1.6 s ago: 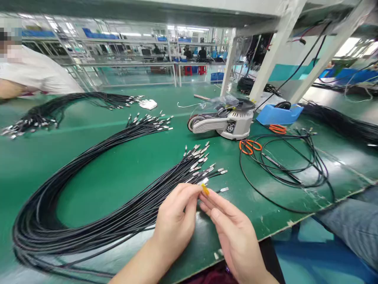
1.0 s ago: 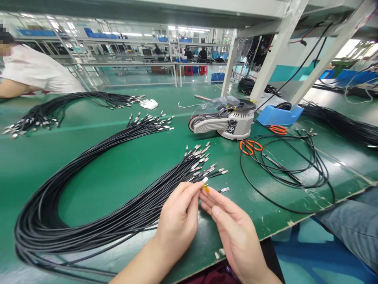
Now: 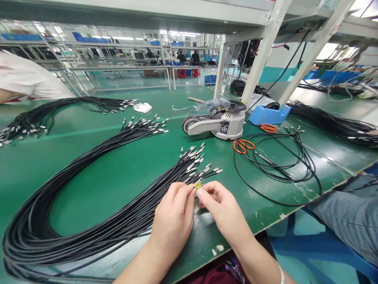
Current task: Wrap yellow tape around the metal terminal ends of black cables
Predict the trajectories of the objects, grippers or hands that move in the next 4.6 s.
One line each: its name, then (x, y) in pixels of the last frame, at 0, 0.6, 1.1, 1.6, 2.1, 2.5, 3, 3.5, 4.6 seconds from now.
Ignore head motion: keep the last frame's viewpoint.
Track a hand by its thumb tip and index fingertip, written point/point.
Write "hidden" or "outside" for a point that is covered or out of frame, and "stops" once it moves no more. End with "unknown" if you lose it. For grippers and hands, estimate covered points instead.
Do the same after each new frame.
black cable with metal terminal: (196, 186) (196, 188) (194, 190) (193, 190) (195, 214) (203, 199) (215, 207) (198, 221) (221, 231)
piece of yellow tape: (198, 185) (199, 188) (196, 189) (195, 188) (197, 211) (207, 197) (217, 207) (216, 217) (225, 229)
left hand: (193, 193)/(196, 191) (192, 193)/(196, 196) (195, 191)/(194, 201) (195, 190)/(194, 203) (197, 212)/(192, 230) (203, 202)/(206, 208) (215, 209)/(215, 219) (191, 218)/(193, 211) (223, 230)/(220, 241)
right hand: (198, 189)/(201, 193) (202, 192)/(202, 197) (200, 191)/(199, 197) (199, 191)/(198, 197) (200, 208)/(197, 211) (215, 196)/(214, 194) (218, 209)/(216, 205) (221, 217)/(223, 221) (227, 231)/(231, 238)

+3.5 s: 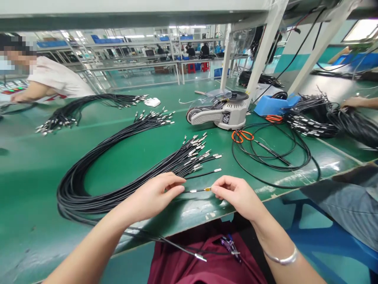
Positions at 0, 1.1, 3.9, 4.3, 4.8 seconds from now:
black cable with metal terminal: (192, 191) (211, 199) hidden hidden hidden
piece of yellow tape: (208, 189) (214, 198) hidden hidden hidden
piece of yellow tape: hidden hidden (250, 107) (213, 166) (212, 166)
left hand: (186, 187)/(190, 184) (212, 198)/(210, 207) unknown
right hand: (212, 189)/(214, 194) (215, 199)/(219, 205) (249, 108)/(243, 111) (218, 183)/(214, 171) (213, 183)/(211, 169)

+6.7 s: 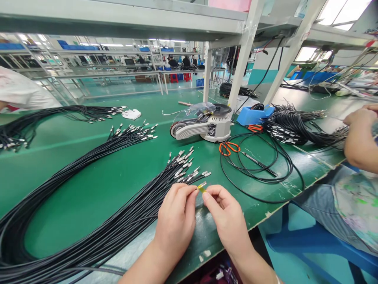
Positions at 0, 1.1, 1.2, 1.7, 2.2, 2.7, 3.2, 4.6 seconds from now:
black cable with metal terminal: (198, 188) (197, 195) (198, 198) (202, 201) (211, 203) (198, 208) (206, 211) (190, 257)
piece of yellow tape: (201, 189) (200, 193) (201, 197) (206, 201) (212, 206) (217, 211) (222, 218) hidden
left hand: (194, 194)/(199, 193) (201, 196)/(198, 208) (203, 201)/(199, 212) (208, 204)/(203, 211) (213, 209)/(216, 220) (199, 220)/(203, 225) (215, 222)/(218, 228) (190, 200)/(191, 196)
right hand: (205, 194)/(204, 198) (204, 197)/(205, 203) (205, 200)/(207, 205) (216, 198)/(211, 192) (218, 206)/(217, 209) (223, 213)/(220, 210) (227, 217)/(228, 221) (241, 278)/outside

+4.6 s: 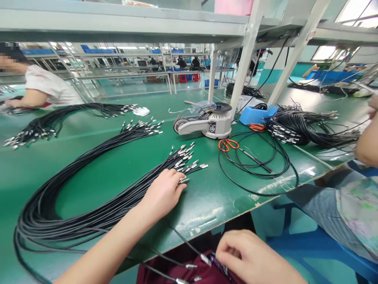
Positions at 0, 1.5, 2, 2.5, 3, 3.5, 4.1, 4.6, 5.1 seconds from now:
black cable with metal terminal: (183, 181) hidden (175, 179) (171, 179) (170, 178) (173, 180) stops
piece of yellow tape: hidden (231, 106) (180, 181) (177, 182) (177, 182) (183, 187) (179, 187) stops
right hand: (222, 250)/(223, 262) (230, 109)/(229, 112) (185, 194)/(182, 185) (181, 198)/(178, 186) (183, 196)/(179, 185) (187, 203)/(183, 191) (181, 210)/(179, 192) (179, 209)/(177, 191) (178, 208)/(177, 190)

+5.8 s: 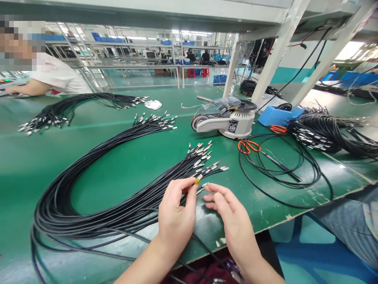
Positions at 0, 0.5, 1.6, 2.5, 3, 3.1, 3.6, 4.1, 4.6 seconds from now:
black cable with metal terminal: (196, 181) (200, 185) (202, 191) (200, 191) (199, 191) (200, 191) (199, 194) (203, 198) (217, 202)
piece of yellow tape: (197, 181) (205, 184) (206, 190) (204, 189) (202, 189) (203, 189) (202, 190) (207, 196) (219, 201)
left hand: (195, 188)/(196, 182) (195, 193)/(201, 187) (199, 197)/(203, 197) (197, 195)/(200, 200) (197, 194)/(200, 200) (198, 194)/(200, 200) (202, 195)/(200, 206) (206, 202)/(202, 213) (217, 207)/(220, 213)
right hand: (214, 196)/(208, 189) (207, 177)/(208, 185) (209, 196)/(208, 201) (207, 196)/(205, 200) (205, 194)/(203, 199) (205, 193)/(203, 198) (204, 192)/(205, 198) (212, 194)/(206, 194) (222, 202)/(221, 210)

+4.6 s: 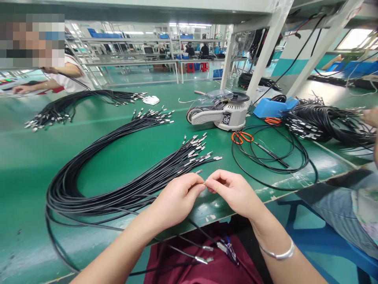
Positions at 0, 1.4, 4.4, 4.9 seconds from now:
black cable with metal terminal: (204, 183) (206, 196) hidden hidden
left hand: (203, 186)/(207, 192) (205, 196)/(203, 203) unknown
right hand: (208, 182)/(207, 189) (212, 194)/(215, 201) (225, 97)/(223, 100) (238, 82)/(237, 85)

